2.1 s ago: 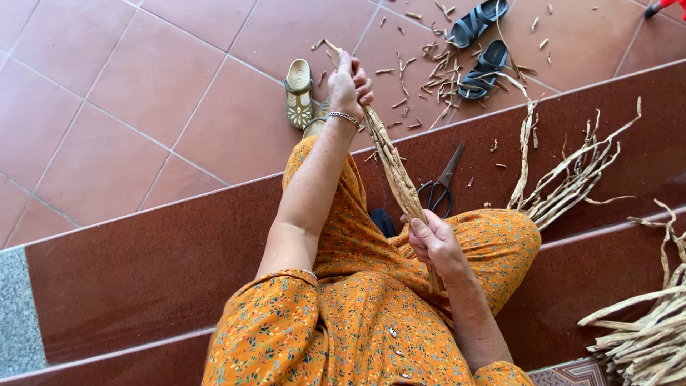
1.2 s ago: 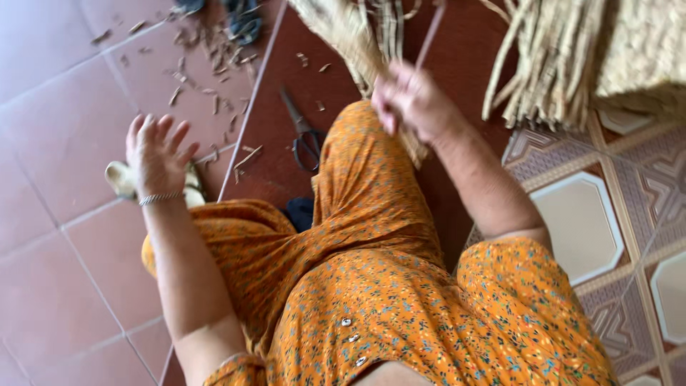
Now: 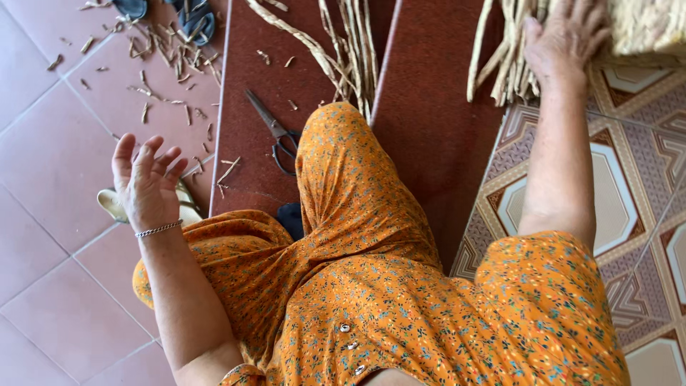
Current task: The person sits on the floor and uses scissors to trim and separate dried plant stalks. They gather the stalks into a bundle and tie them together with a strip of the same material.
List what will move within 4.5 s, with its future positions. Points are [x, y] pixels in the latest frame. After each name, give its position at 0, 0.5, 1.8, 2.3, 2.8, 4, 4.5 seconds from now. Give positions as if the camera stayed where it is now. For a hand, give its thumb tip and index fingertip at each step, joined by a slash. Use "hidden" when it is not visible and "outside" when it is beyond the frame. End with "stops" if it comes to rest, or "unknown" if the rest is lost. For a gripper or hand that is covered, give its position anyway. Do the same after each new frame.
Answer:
bundle of dried stalks with ragged tips: [359, 45] [370, 19] [382, 16] outside outside [120, 137] [133, 176]
left hand: [146, 150]/[129, 137] [140, 156]/[123, 137] [150, 147]/[136, 128] [155, 138]/[142, 118] [179, 106]/[197, 90] [133, 134]/[124, 119] [102, 142]/[117, 134]
right hand: [528, 19]/outside [368, 33]/[379, 7] [379, 54]/[394, 46] [382, 18]/[404, 10] outside [212, 186]/[217, 178] [267, 147]/[275, 136]

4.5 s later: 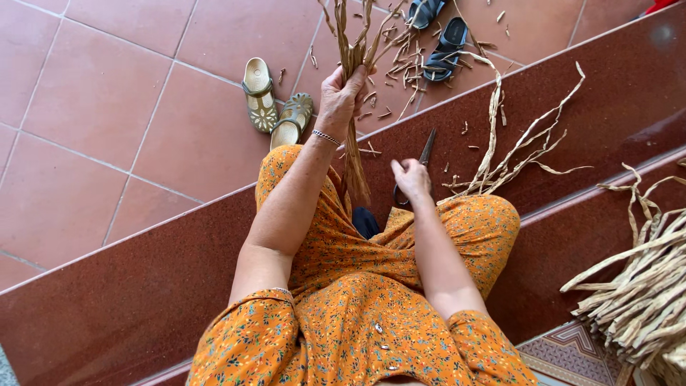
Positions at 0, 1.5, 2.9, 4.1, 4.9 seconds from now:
bundle of dried stalks with ragged tips: [350, 105] [368, 98] [376, 100] [383, 104] [388, 99]
black-handled scissors: [422, 163] [426, 107] [459, 99] [433, 99] [444, 105]
left hand: [363, 68]/[373, 73] [386, 86]/[390, 92] [393, 105]/[393, 115] [401, 113]/[399, 118] [398, 98]/[399, 115]
right hand: [396, 165]/[402, 163] [442, 129]/[418, 100] [482, 122]/[449, 97] [438, 131]/[433, 98] [446, 130]/[427, 106]

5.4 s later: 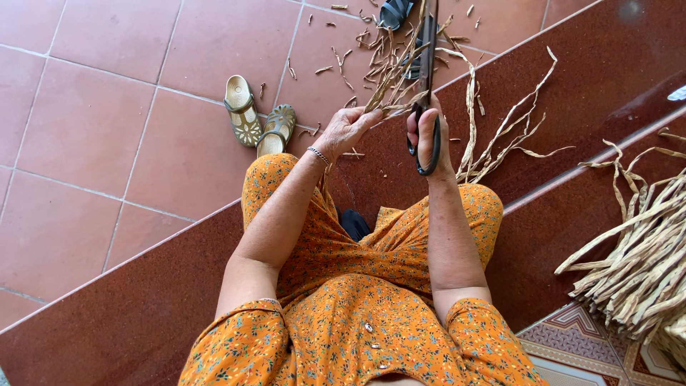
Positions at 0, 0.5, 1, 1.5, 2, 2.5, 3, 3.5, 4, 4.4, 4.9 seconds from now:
bundle of dried stalks with ragged tips: [370, 107] [375, 102] [380, 101] [374, 98] [381, 101] [377, 97] [383, 100] [373, 96] [380, 97] [356, 104] [335, 105]
black-handled scissors: [426, 84] [433, 103] [440, 97] [446, 108] [417, 106] [421, 122] [424, 111] [440, 114] [428, 105] [442, 113] [401, 152]
left hand: [378, 113]/[380, 122] [373, 105]/[377, 101] [377, 111]/[377, 94] [372, 107]/[369, 88] [381, 114]/[378, 88] [378, 108]/[372, 85] [385, 117]/[382, 89] [370, 102]/[369, 89] [378, 109]/[378, 90] [369, 97]/[375, 91] [343, 79]/[351, 75]
right hand: [433, 112]/[412, 109] [432, 128]/[433, 95] [423, 118]/[447, 89] [431, 133]/[442, 102] [400, 133]/[426, 104] [411, 144]/[426, 121] [412, 127]/[426, 110] [445, 137]/[433, 111] [443, 122]/[411, 109] [438, 120]/[423, 120] [392, 158]/[405, 157]

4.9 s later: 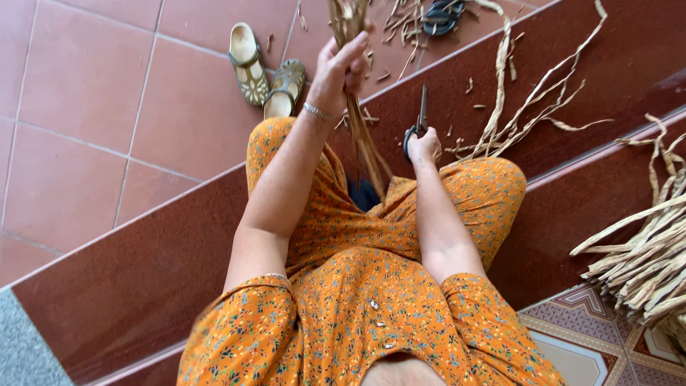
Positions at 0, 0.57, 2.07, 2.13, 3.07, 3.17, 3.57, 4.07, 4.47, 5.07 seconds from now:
bundle of dried stalks with ragged tips: [350, 70] [342, 82] hidden hidden hidden hidden hidden hidden hidden hidden
bundle of crooked dried stalks: [517, 103] [517, 103] [517, 103] [517, 103] [517, 103] [517, 103] [517, 103] [538, 124] [593, 51] outside
left hand: [360, 39]/[370, 34] [341, 28]/[329, 55] [362, 66]/[360, 44] [364, 67]/[363, 46] [382, 73]/[383, 48] [384, 74]/[385, 48] [377, 73]/[379, 45] [380, 71]/[381, 42] [385, 77]/[390, 59] [366, 73]/[380, 48]
right hand: [409, 129]/[424, 129] [406, 120]/[410, 121] unknown

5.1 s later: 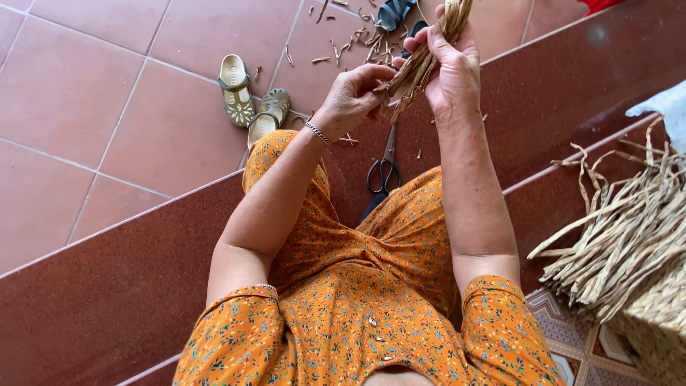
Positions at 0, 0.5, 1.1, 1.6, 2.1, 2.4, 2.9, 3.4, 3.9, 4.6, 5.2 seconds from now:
bundle of crooked dried stalks: [450, 24] [537, 28] [541, 31] [531, 30] [524, 31] [519, 29] [513, 25] [500, 28] [494, 28] [481, 33] [492, 31]
left hand: [384, 94]/[397, 76] [398, 93]/[410, 75] [396, 96]/[400, 90] [408, 92]/[404, 95] [389, 71]/[393, 67] [391, 80]/[400, 65] [381, 72]/[386, 86] [395, 75]/[406, 80] [411, 95]/[411, 94] [401, 83]/[409, 88] [403, 81]/[408, 89]
right hand: [436, 28]/[440, 9] [478, 30]/[482, 26] [466, 36]/[474, 31] [455, 40]/[463, 34] [459, 39]/[459, 33] [457, 41]/[452, 34] [458, 37]/[448, 34] [446, 40]/[441, 31] [434, 43]/[430, 30] [424, 56]/[423, 63] [449, 39]/[440, 45]

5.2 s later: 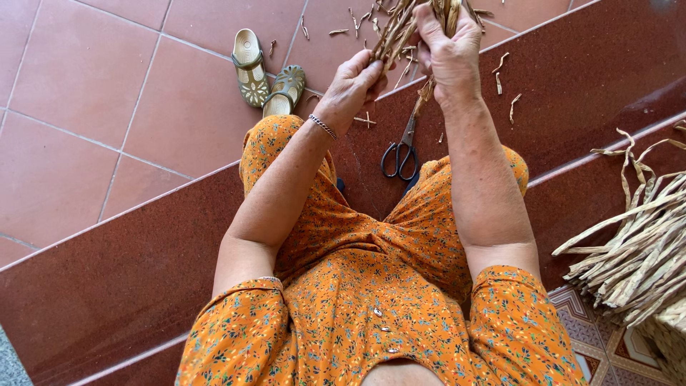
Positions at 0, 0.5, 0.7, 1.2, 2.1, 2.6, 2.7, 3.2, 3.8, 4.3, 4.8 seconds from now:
bundle of crooked dried stalks: [423, 13] [421, 14] [422, 12] [407, 11] [414, 22] [393, 20] [396, 22] [430, 48] [476, 57] [484, 47] [510, 38]
left hand: [382, 60]/[390, 68] [374, 59]/[383, 67] [372, 57]/[383, 66] [381, 64]/[385, 68] [388, 85]/[389, 88] [384, 73]/[384, 77] [382, 67]/[382, 75] [383, 78]/[387, 97] [360, 86]/[370, 84] [343, 75]/[354, 53] [437, 141]/[435, 133]
right hand: [428, 7]/[420, 14] [420, 18]/[417, 11] [414, 20]/[414, 20] [443, 5]/[429, 9] [476, 2]/[453, 1] [439, 11]/[409, 26] [433, 15]/[406, 32] [429, 22]/[413, 36] outside/[532, 31] [609, 10]/[565, 37] [637, 15]/[573, 36]

